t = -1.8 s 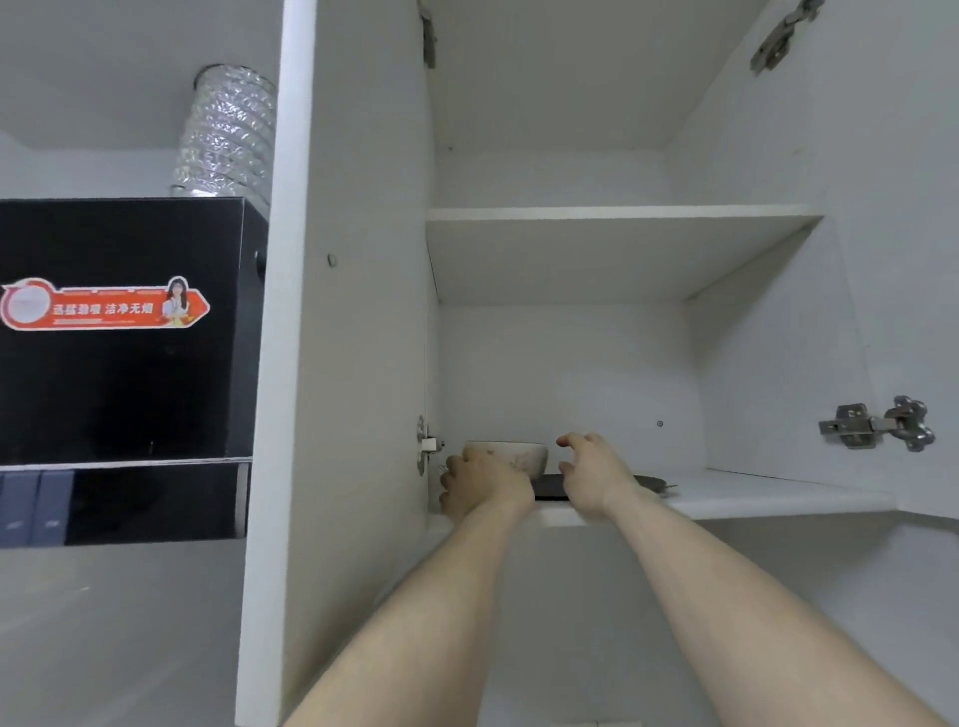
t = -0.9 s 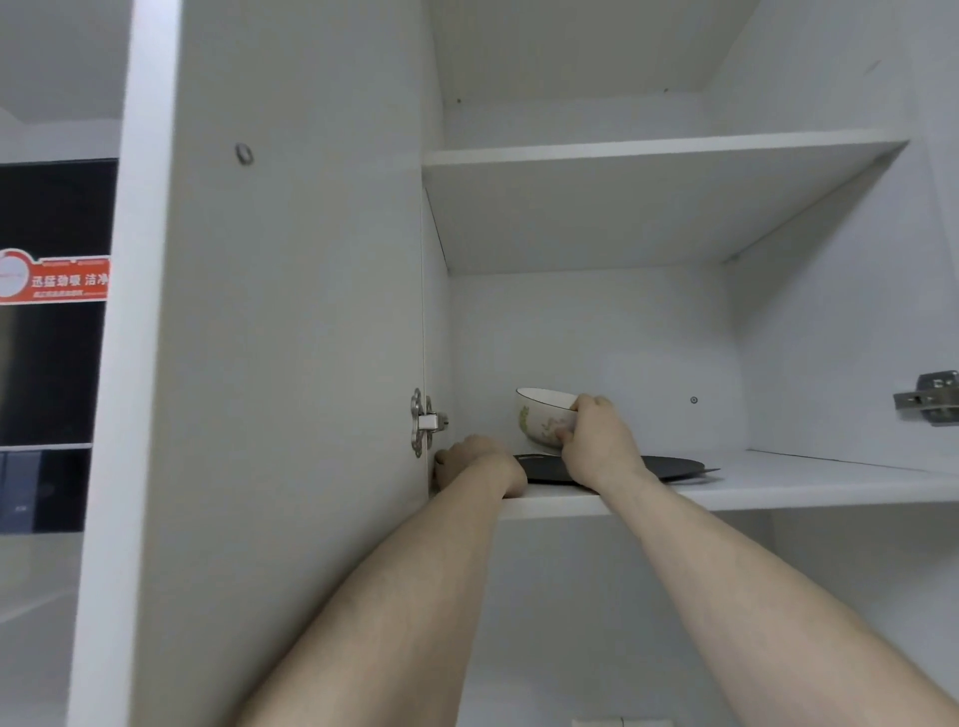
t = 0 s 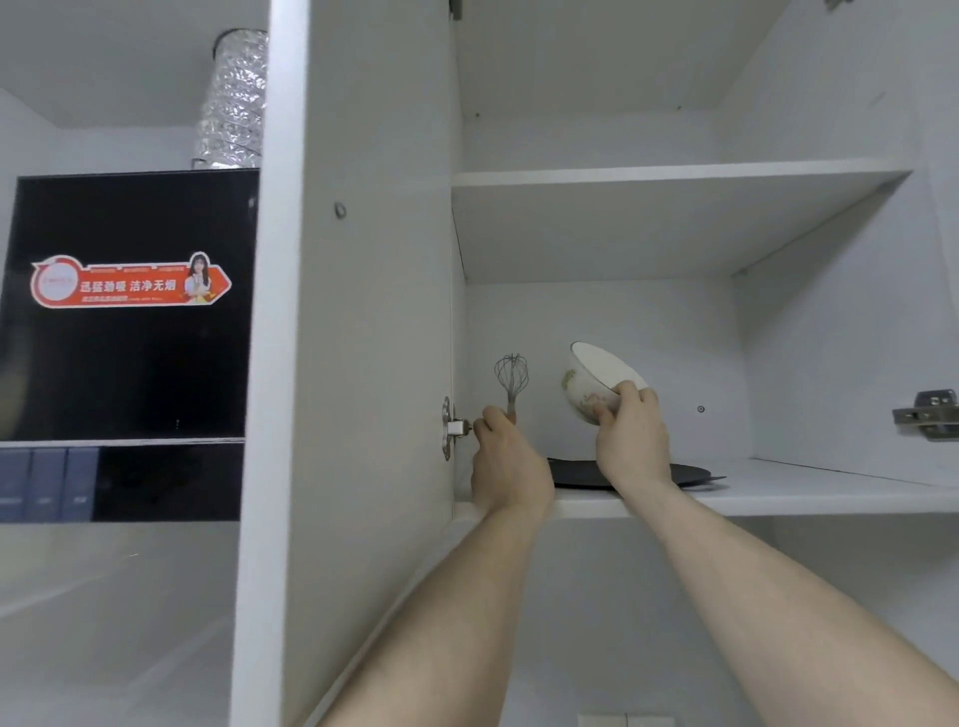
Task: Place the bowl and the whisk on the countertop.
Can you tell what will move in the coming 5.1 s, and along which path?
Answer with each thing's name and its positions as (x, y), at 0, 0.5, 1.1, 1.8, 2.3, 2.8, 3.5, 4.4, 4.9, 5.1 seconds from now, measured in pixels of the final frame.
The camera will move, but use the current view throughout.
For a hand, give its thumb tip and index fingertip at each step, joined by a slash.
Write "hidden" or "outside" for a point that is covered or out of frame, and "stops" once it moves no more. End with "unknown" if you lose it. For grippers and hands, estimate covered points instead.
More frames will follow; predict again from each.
white ceramic bowl: (602, 382) (637, 418) outside outside outside outside outside outside outside outside
wire whisk with orange handle: (511, 405) (553, 437) outside outside outside outside outside outside outside outside
left hand: (508, 450)/(504, 419) (516, 510)/(527, 475) outside unknown
right hand: (608, 407)/(613, 405) (651, 464)/(652, 470) outside outside outside outside outside outside outside outside

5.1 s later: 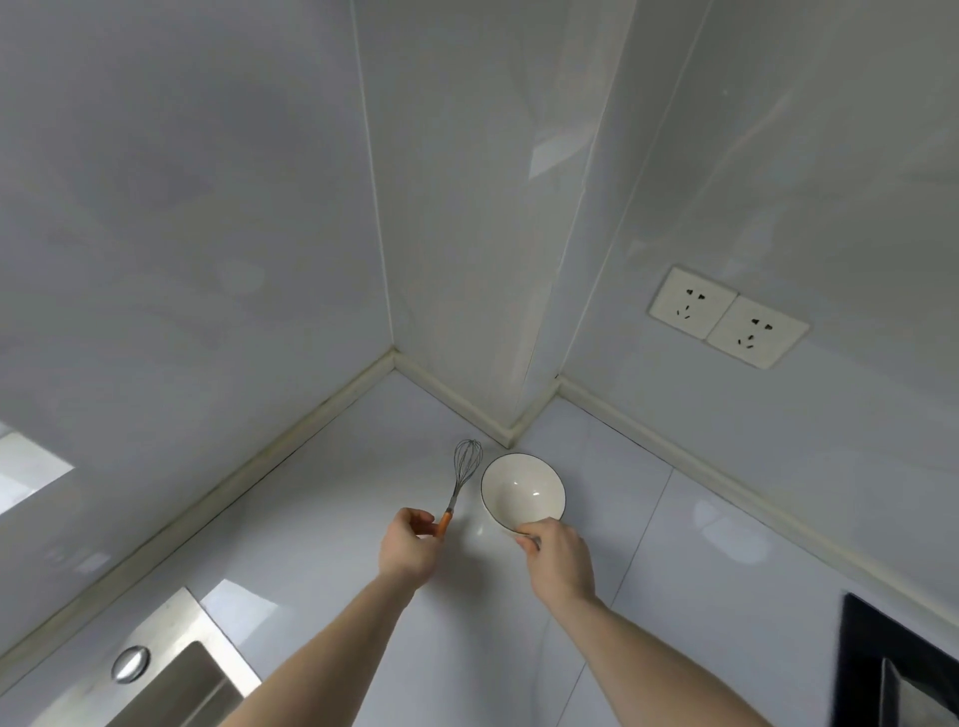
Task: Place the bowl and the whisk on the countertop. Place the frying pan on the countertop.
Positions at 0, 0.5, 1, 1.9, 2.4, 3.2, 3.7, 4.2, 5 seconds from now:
left hand: (450, 514)/(430, 523) (452, 523)/(436, 535) (451, 581)/(452, 561) outside outside unknown
right hand: (525, 539)/(536, 544) (518, 550)/(521, 523) (614, 641)/(609, 591) outside unknown

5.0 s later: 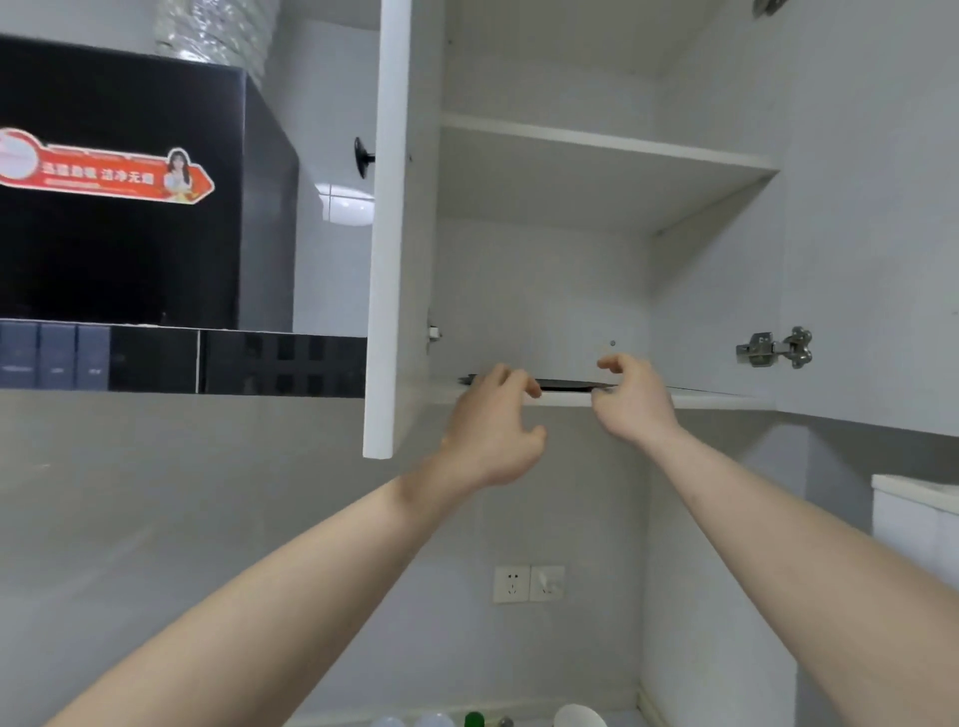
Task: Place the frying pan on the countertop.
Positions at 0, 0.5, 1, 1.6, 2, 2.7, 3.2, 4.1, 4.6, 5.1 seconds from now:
black two-handled frying pan: (562, 385) (562, 385) (562, 385) (554, 379) (549, 368) (573, 339) (616, 316) (738, 431) (754, 569) (835, 691)
white cabinet door with black knob: (405, 195) (405, 195) (405, 195) (405, 195) (405, 195) (405, 195) (405, 195) (399, 51) (383, 35) (486, 71)
left hand: (537, 425)/(534, 394) (521, 370)/(499, 356) (506, 378)/(492, 369) (508, 378)/(499, 361) (508, 369)/(498, 363) (523, 349)/(503, 337) (564, 338)/(531, 332) (415, 326)/(428, 186) (431, 379)/(409, 231) (581, 401)/(595, 289)
right hand: (600, 392)/(601, 365) (620, 381)/(623, 358) (597, 378)/(601, 384) (599, 371)/(596, 366) (597, 371)/(591, 361) (655, 328)/(656, 319) (727, 238)/(708, 221) (789, 211)/(750, 179) (767, 273)/(710, 247) (745, 345)/(698, 336)

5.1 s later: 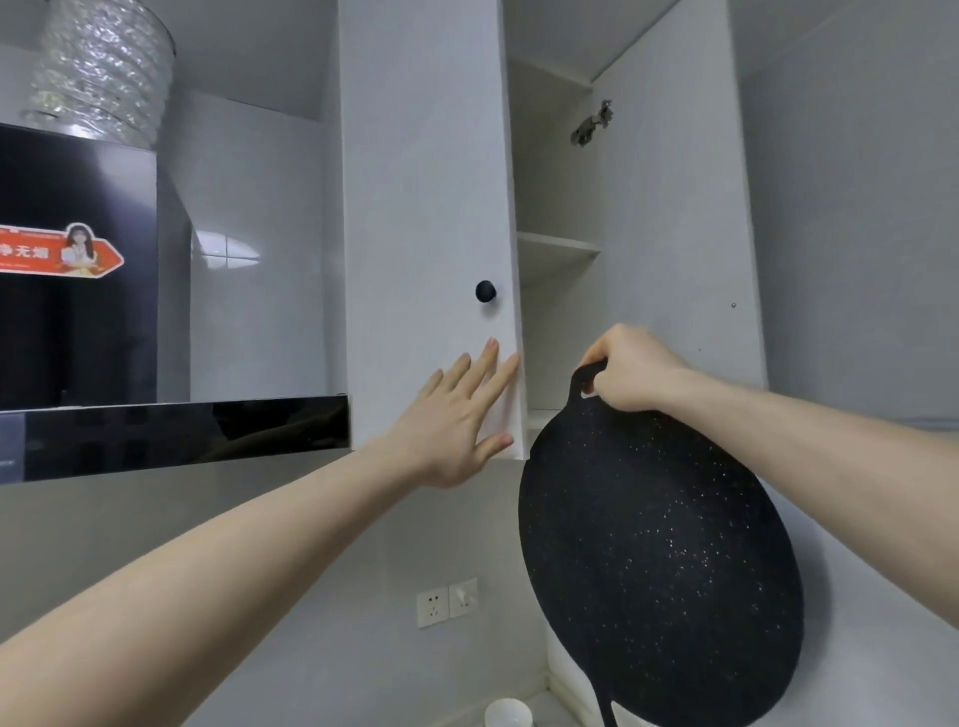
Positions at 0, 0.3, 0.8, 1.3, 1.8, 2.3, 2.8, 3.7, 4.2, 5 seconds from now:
black two-handled frying pan: (659, 561) (685, 562) (627, 544) (597, 531) (576, 512) (516, 485) (509, 475) (451, 475) (428, 452) (380, 493)
white cabinet door with black knob: (430, 217) (444, 229) (438, 247) (437, 250) (451, 229) stops
white cabinet door with black knob: (674, 225) (674, 225) (674, 225) (674, 225) (674, 225) (674, 225) (674, 225) (670, 237) (671, 240) (583, 234)
left hand: (509, 430)/(510, 356) (480, 447)/(481, 391) (424, 451)/(449, 400) (429, 449)/(445, 403) (499, 416)/(497, 433) (500, 356)/(497, 376) (495, 359)/(489, 377) (458, 370)/(452, 388) (441, 352)/(432, 372) (400, 371)/(393, 388)
right hand: (598, 385)/(573, 381) (615, 395)/(596, 401) (571, 399)/(563, 401) (547, 397)/(540, 395) (533, 377)/(524, 377) (553, 345)/(565, 354) (539, 346)/(537, 354) (703, 328)/(762, 315) (704, 339)/(761, 332) (562, 380)/(576, 347)

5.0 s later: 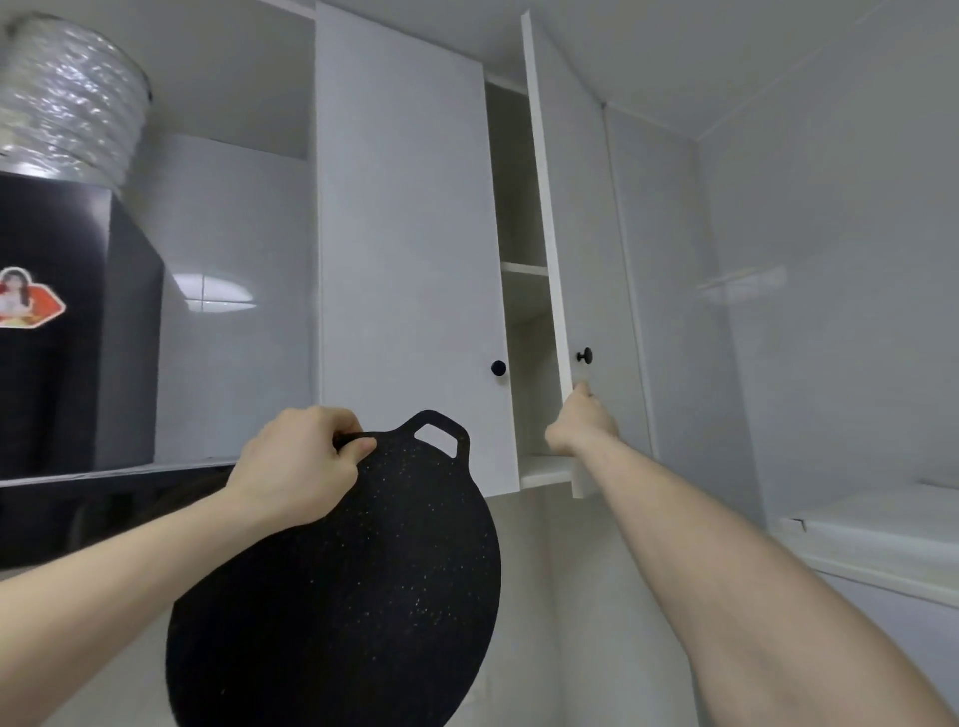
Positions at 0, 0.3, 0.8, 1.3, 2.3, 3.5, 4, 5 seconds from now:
black two-handled frying pan: (337, 600) (291, 618) (297, 659) outside hidden hidden hidden hidden
white cabinet door with black knob: (587, 262) (577, 270) (572, 289) (543, 475) stops
left hand: (368, 434)/(359, 456) (334, 447)/(324, 465) (332, 481)/(321, 502) (171, 631)/(148, 674) unknown
right hand: (569, 433)/(585, 392) (528, 432)/(557, 392) (498, 439)/(527, 426) (335, 540)/(305, 551) unknown

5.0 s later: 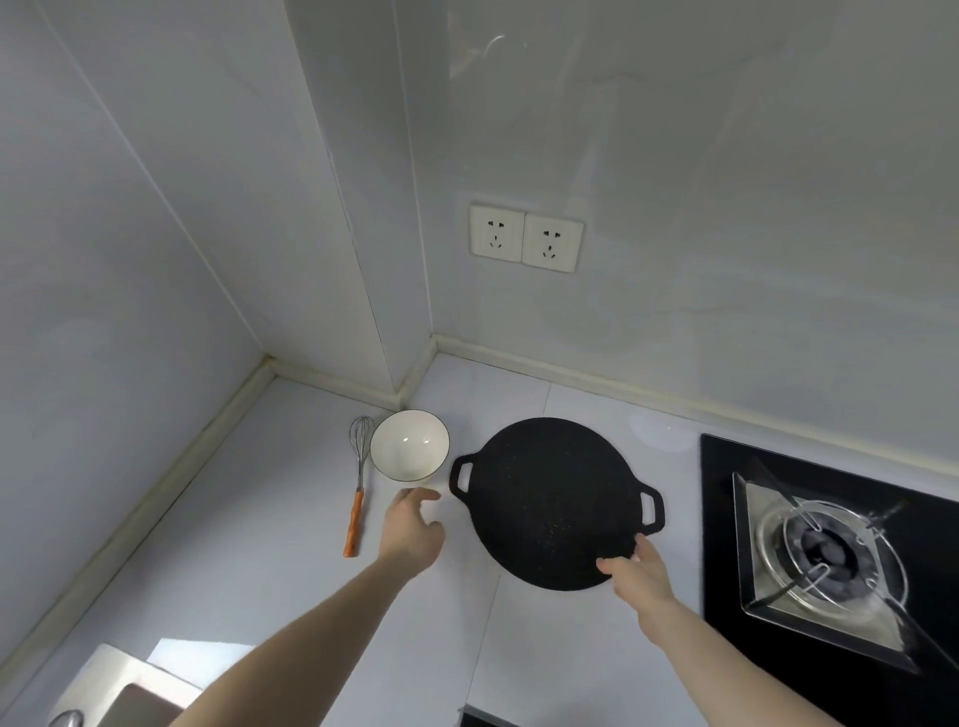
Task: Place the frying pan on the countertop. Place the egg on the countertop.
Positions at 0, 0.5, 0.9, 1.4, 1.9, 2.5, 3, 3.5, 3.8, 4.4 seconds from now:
wire whisk with orange handle: (358, 486) (349, 483) (329, 482) (352, 484) (354, 504) hidden hidden hidden hidden hidden
left hand: (430, 523)/(434, 493) (355, 551)/(349, 528) (340, 546)/(335, 521) (362, 557)/(352, 519) (443, 577)/(439, 540) outside outside unknown
right hand: (598, 565)/(615, 536) (571, 575)/(580, 535) (567, 588)/(570, 545) (586, 602)/(592, 555) (642, 633)/(641, 574) outside unknown

